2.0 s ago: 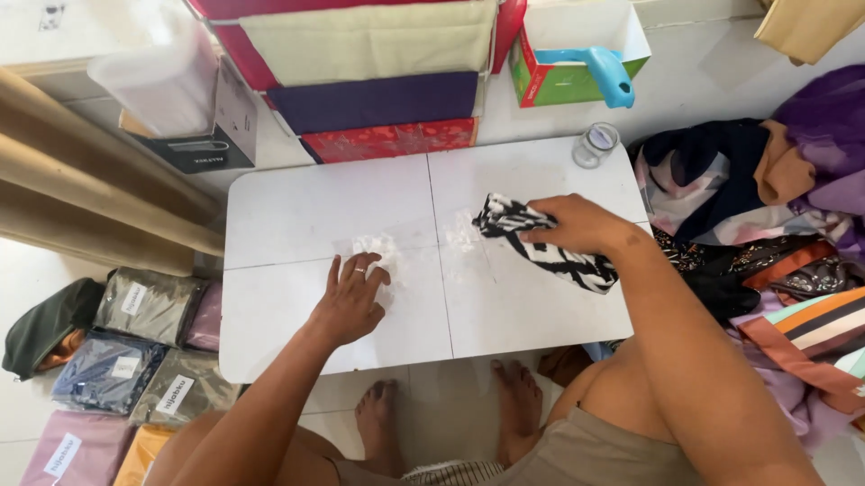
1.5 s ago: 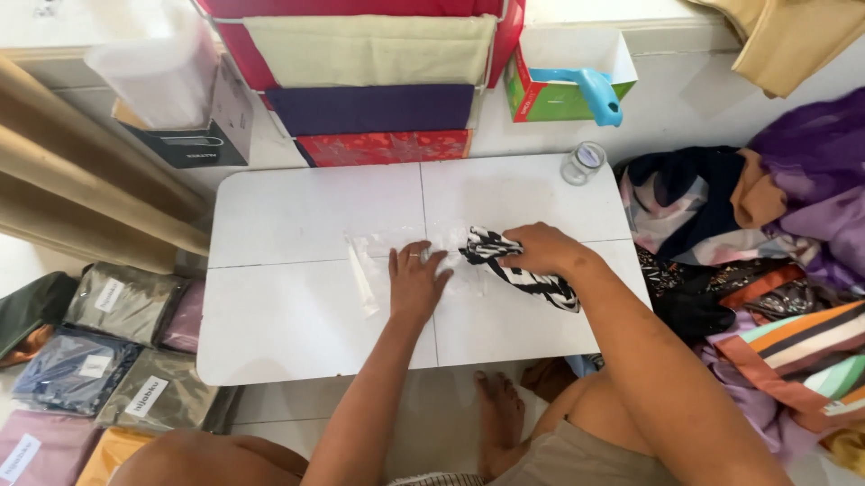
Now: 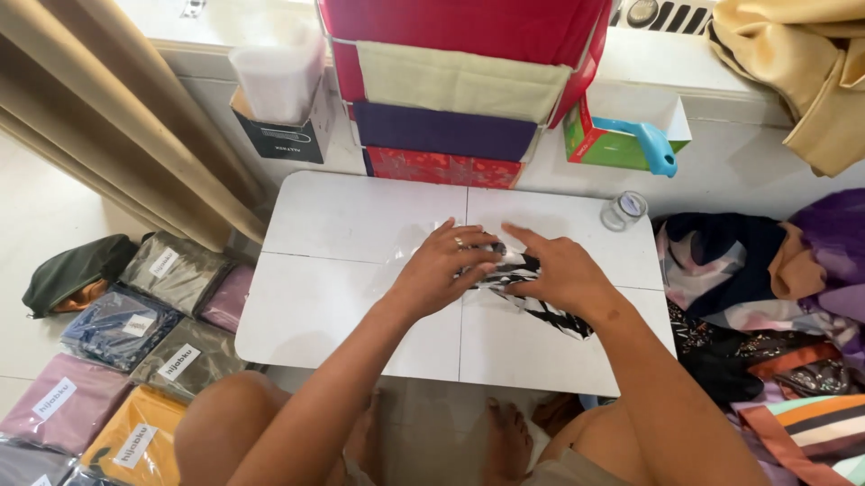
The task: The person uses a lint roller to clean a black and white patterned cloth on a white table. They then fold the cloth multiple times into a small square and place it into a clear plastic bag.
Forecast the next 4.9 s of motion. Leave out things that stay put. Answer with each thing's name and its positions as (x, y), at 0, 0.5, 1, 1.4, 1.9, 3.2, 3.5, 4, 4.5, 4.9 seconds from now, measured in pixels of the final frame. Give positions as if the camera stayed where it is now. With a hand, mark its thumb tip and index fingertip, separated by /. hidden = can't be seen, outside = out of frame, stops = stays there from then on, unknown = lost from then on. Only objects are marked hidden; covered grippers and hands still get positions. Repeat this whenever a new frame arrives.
black and white patterned cloth: (530, 286) (487, 242) (454, 248) (425, 251) (431, 278) (454, 262) (474, 275) (494, 248) (493, 243) (483, 257)
clear plastic bag: (439, 259) (406, 217) (383, 232) (379, 232) (393, 258) (431, 250) (460, 275) (490, 266) (491, 256) (483, 257)
left hand: (493, 268)/(498, 256) (414, 241)/(461, 217) (399, 243)/(434, 235) (432, 248)/(435, 247) (367, 250)/(428, 251) (411, 248)/(438, 248) (369, 227)/(375, 248) (474, 278)/(470, 258) (469, 256)/(468, 245) (463, 230)/(474, 232)
right hand: (508, 291)/(508, 228) (480, 268)/(501, 189) (452, 271)/(457, 183) (432, 256)/(441, 178) (437, 276)/(445, 201) (489, 261)/(469, 204) (494, 256)/(487, 245) (535, 254)/(533, 231) (534, 241)/(551, 182) (526, 235)/(532, 227)

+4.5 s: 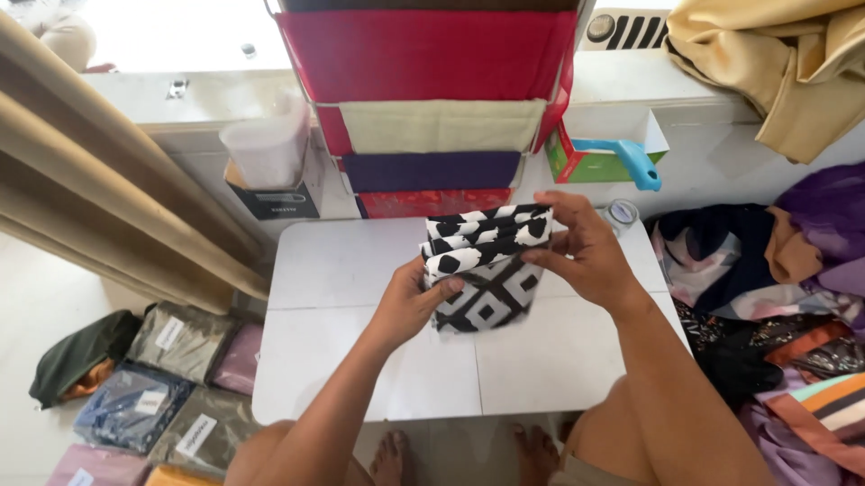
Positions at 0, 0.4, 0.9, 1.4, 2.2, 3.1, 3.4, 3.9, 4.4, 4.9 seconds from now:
black and white patterned cloth: (487, 270) (478, 286) (466, 280) (449, 302) (453, 318) (453, 321) (454, 312) (447, 316) stops
clear plastic bag: (487, 283) (478, 286) (465, 264) (459, 287) (460, 317) (461, 318) (462, 309) (457, 314) (461, 309) (449, 310)
white hijabku label card: hidden hidden hidden hidden hidden (627, 213) (633, 210) (604, 220) (535, 273) (502, 278)
left hand: (465, 286)/(463, 275) (456, 263)/(467, 263) (412, 309)/(427, 223) (418, 318)/(425, 291) (423, 344)/(444, 321) (435, 351)/(445, 319) (436, 351)/(444, 314) (438, 343)/(442, 312) (427, 334)/(429, 305) (418, 321)/(416, 291)
right hand: (524, 262)/(531, 205) (516, 258)/(520, 250) (492, 274)/(490, 253) (503, 281)/(497, 267) (629, 224)/(637, 215) (624, 219)/(635, 219) (632, 212)/(643, 213) (607, 230)/(616, 220) (538, 280)/(539, 272) (504, 279)/(508, 280)

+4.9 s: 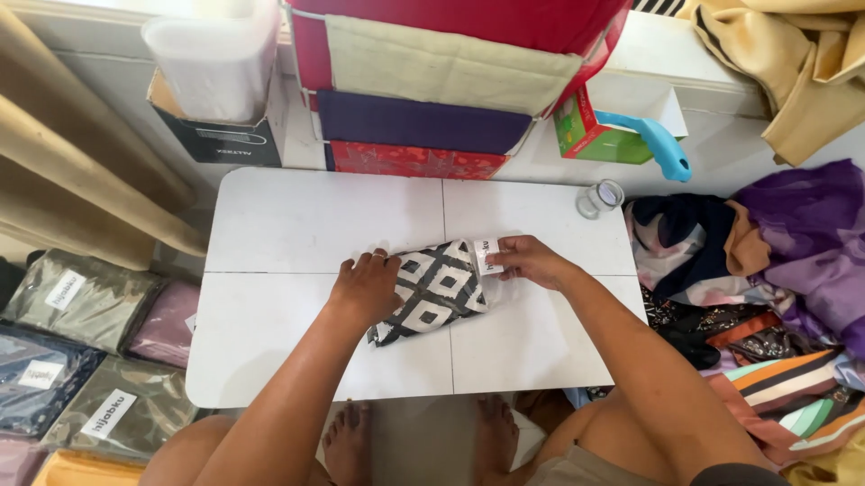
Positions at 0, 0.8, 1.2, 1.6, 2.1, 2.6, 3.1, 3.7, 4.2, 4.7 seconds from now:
black and white patterned cloth: (424, 290) (426, 303) (432, 300) (435, 300) (435, 309) (425, 312) (426, 294) (429, 314) (433, 317) (431, 321)
clear plastic bag: (430, 289) (429, 300) (436, 299) (439, 297) (439, 305) (429, 307) (435, 285) (440, 304) (442, 309) (440, 313)
white hijabku label card: (488, 257) (483, 261) (489, 255) (491, 255) (479, 259) (471, 272) (463, 272) (461, 298) (458, 309) (454, 318)
left hand: (394, 299)/(393, 264) (396, 293)/(384, 272) (394, 294)/(385, 275) (405, 288)/(395, 254) (427, 280)/(408, 261) (443, 280)/(422, 266) (425, 276)/(437, 273) (433, 297)/(449, 279) (438, 327)/(443, 286) (438, 326)/(442, 287)
right hand: (491, 258)/(493, 259) (481, 277)/(477, 260) (487, 270)/(484, 253) (486, 268)/(482, 248) (484, 266)/(484, 258) (476, 283)/(477, 273) (479, 280)/(478, 267) (471, 300)/(469, 289) (469, 313)/(466, 297) (461, 315)/(459, 305)

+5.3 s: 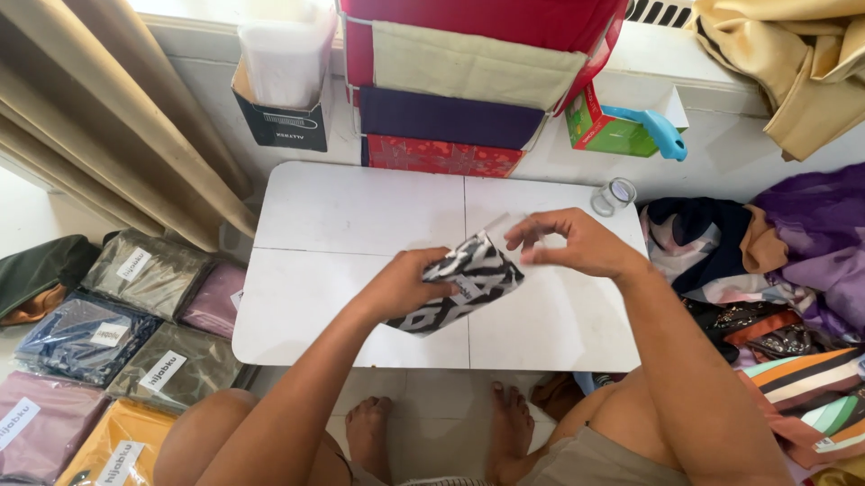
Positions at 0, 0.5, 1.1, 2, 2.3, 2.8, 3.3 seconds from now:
black and white patterned cloth: (457, 285) (460, 249) (466, 261) (477, 266) stops
clear plastic bag: (461, 279) (469, 230) (466, 258) (479, 253) (478, 256) (480, 262) (479, 267)
white hijabku label card: (464, 289) (458, 253) (464, 266) (473, 271) stops
left hand: (450, 290)/(460, 267) (450, 265)/(452, 235) (452, 240)/(455, 229) (441, 232)/(449, 231) (440, 234)/(440, 220) (443, 240)/(450, 239) (447, 273)/(446, 245)
right hand: (523, 261)/(511, 239) (542, 234)/(553, 158) (508, 239)/(503, 226) (530, 231)/(523, 232) (526, 239)/(530, 206) (535, 232)/(541, 223) (536, 240)/(524, 236)

